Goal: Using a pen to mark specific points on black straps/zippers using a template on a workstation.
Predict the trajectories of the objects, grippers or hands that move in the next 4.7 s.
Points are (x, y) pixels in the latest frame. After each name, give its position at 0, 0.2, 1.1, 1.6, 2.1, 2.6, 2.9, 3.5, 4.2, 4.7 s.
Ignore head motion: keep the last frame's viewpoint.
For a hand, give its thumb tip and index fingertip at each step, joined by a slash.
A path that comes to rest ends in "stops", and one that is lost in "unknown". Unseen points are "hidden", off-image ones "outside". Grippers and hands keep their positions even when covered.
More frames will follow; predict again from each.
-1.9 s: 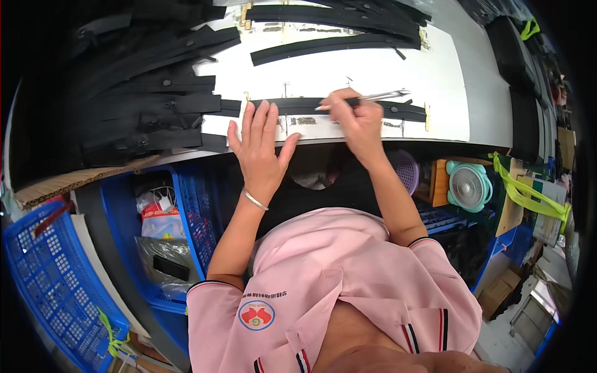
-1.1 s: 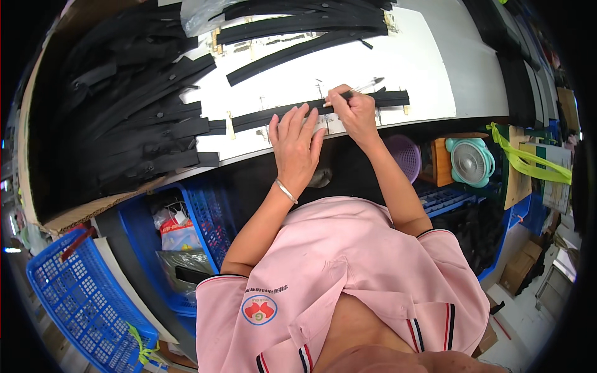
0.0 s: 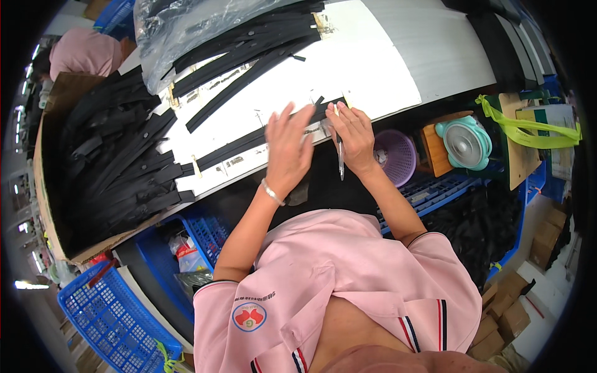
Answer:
pen with black grip: (340, 145) (340, 146) (337, 92) (344, 94) (349, 95) (372, 94) (367, 91) (364, 91) (362, 143) (368, 136)
black zipper: (266, 134) (266, 134) (263, 133) (263, 133) (268, 131) (261, 87) (255, 87) stops
black zipper: hidden hidden hidden hidden hidden (137, 190) (137, 190) (164, 162) (256, 136) (251, 140)
left hand: (306, 135)/(303, 108) (314, 122)/(311, 102) (312, 119)/(311, 114) (316, 118)/(314, 115) (320, 120)/(319, 111) (300, 96)/(292, 78) (233, 153)/(239, 129) (213, 145)/(214, 135) (269, 142)/(269, 124) (244, 170)/(225, 153)
right hand: (329, 125)/(329, 112) (331, 125)/(330, 109) (318, 98)/(319, 100) (322, 103)/(324, 108) (329, 104)/(331, 110) (345, 88)/(338, 92) (343, 89)/(338, 90) (335, 89)/(332, 87) (352, 114)/(348, 99) (359, 109)/(352, 98)

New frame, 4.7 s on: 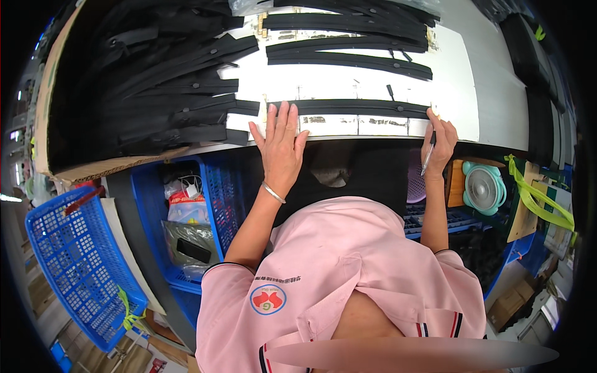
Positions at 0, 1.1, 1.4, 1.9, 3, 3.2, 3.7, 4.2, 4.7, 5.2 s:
pen with black grip: (430, 149) (333, 94) (331, 96) (395, 97) (382, 98) (376, 97) (437, 104) (428, 104) (425, 108) (444, 118)
left hand: (305, 133)/(294, 107) (313, 130)/(296, 105) (313, 130)/(296, 105) (310, 131)/(294, 106) (349, 114)/(347, 109) (347, 114)/(346, 109) (344, 114)/(344, 108) (397, 115)/(399, 109) (395, 115)/(397, 110) (380, 121)/(383, 106)
right hand: (430, 123)/(431, 111) (308, 99)/(309, 96) (306, 108)/(310, 110) (366, 93)/(363, 94) (361, 103)/(361, 106) (357, 105)/(360, 106) (416, 99)/(412, 102) (408, 100)/(405, 101) (406, 108)/(405, 111) (421, 109)/(416, 112)

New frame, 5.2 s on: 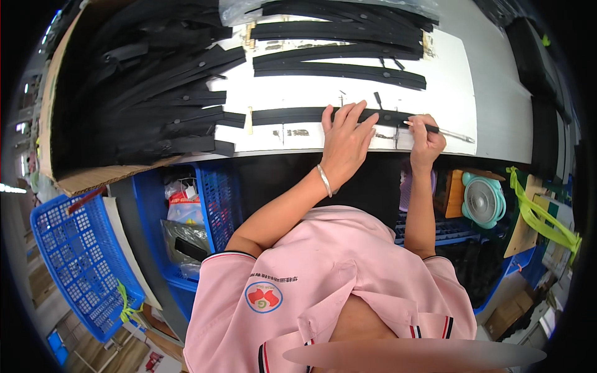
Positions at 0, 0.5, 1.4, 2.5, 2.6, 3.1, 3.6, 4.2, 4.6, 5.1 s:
pen with black grip: (438, 130) (442, 130) (436, 124) (421, 148) (423, 148) (421, 135) (344, 125) (369, 149) (369, 158) (404, 195)
black zipper: (336, 115) (341, 73) stops
black zipper: (168, 117) (168, 117) (194, 111) (331, 121) (327, 120) (309, 123) (302, 137) (316, 146) (316, 147) (327, 134)
left hand: (369, 133)/(373, 117) (297, 120)/(313, 102) (261, 102)/(257, 100) (303, 136)/(290, 111) (298, 136)/(283, 112) (298, 138)/(282, 113) (301, 131)/(284, 109) (299, 120)/(283, 101) (299, 118)/(284, 100) unknown
right hand: (414, 119)/(409, 123) (418, 115)/(412, 116) (412, 110)/(408, 108) (429, 132)/(429, 120) (431, 131)/(432, 120) (395, 115)/(391, 107) (316, 113)/(312, 104) (342, 137)/(336, 126) (340, 143)/(334, 130) (460, 315)/(461, 298)

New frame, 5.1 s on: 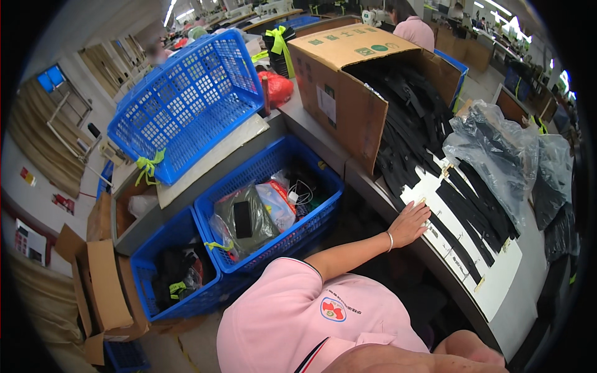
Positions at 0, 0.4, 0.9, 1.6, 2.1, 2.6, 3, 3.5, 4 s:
pen with black grip: (465, 294) (478, 314) (494, 345) (458, 234) (448, 236) (446, 235) (444, 236) (465, 254) (468, 260)
right hand: (509, 310)/(513, 290) (500, 296)/(502, 276) (499, 296)/(498, 279) (445, 220)/(444, 218) (436, 222)/(437, 225) (435, 222)/(437, 225) (430, 226)/(432, 230) (453, 236)/(454, 234) (458, 246)/(457, 250)

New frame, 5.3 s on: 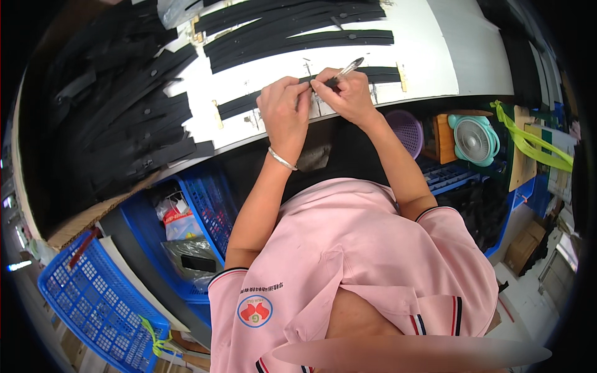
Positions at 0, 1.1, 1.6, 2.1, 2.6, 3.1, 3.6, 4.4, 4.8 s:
pen with black grip: (340, 76) (398, 68) (399, 70) (403, 71) (422, 71) (414, 59) (411, 60) (404, 89) (340, 123)
black zipper: (308, 85) (306, 86) (305, 86) (307, 85) (305, 47) (308, 38) stops
left hand: (309, 93)/(306, 87) (360, 78)/(359, 71) (359, 80)/(358, 73) (363, 79)/(361, 69) (353, 62)/(345, 42) (209, 150)/(205, 128) (209, 148)/(208, 138) (303, 75)/(305, 54) (281, 83)/(285, 72)
right hand: (315, 83)/(319, 85) (370, 62)/(370, 64) (372, 66)/(371, 69) (377, 70)/(375, 75) (398, 63)/(393, 65) (392, 53)/(388, 55) (390, 53)/(386, 57) (376, 66)/(374, 56) (326, 102)/(323, 81)

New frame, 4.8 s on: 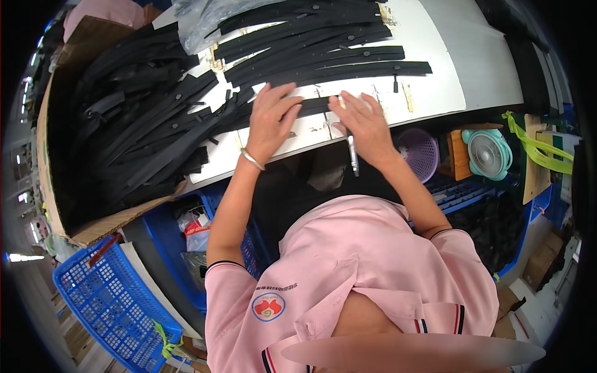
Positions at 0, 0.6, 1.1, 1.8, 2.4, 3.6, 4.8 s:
pen with black grip: (351, 145) (417, 123) (419, 125) (314, 94) (298, 100) (358, 85) (351, 92)
black zipper: (257, 119) (320, 104) (328, 107) (323, 108) stops
left hand: (296, 107)/(299, 97) (300, 136)/(290, 113) (288, 145)/(267, 125) (289, 144)/(269, 124) (290, 143)/(269, 124) (287, 145)/(265, 125) (324, 135)/(313, 112)
right hand: (338, 124)/(334, 105) (404, 108)/(403, 90) (411, 105)/(406, 87) (283, 105)/(279, 105) (276, 111)/(282, 112) (331, 90)/(332, 93) (327, 104)/(330, 107)

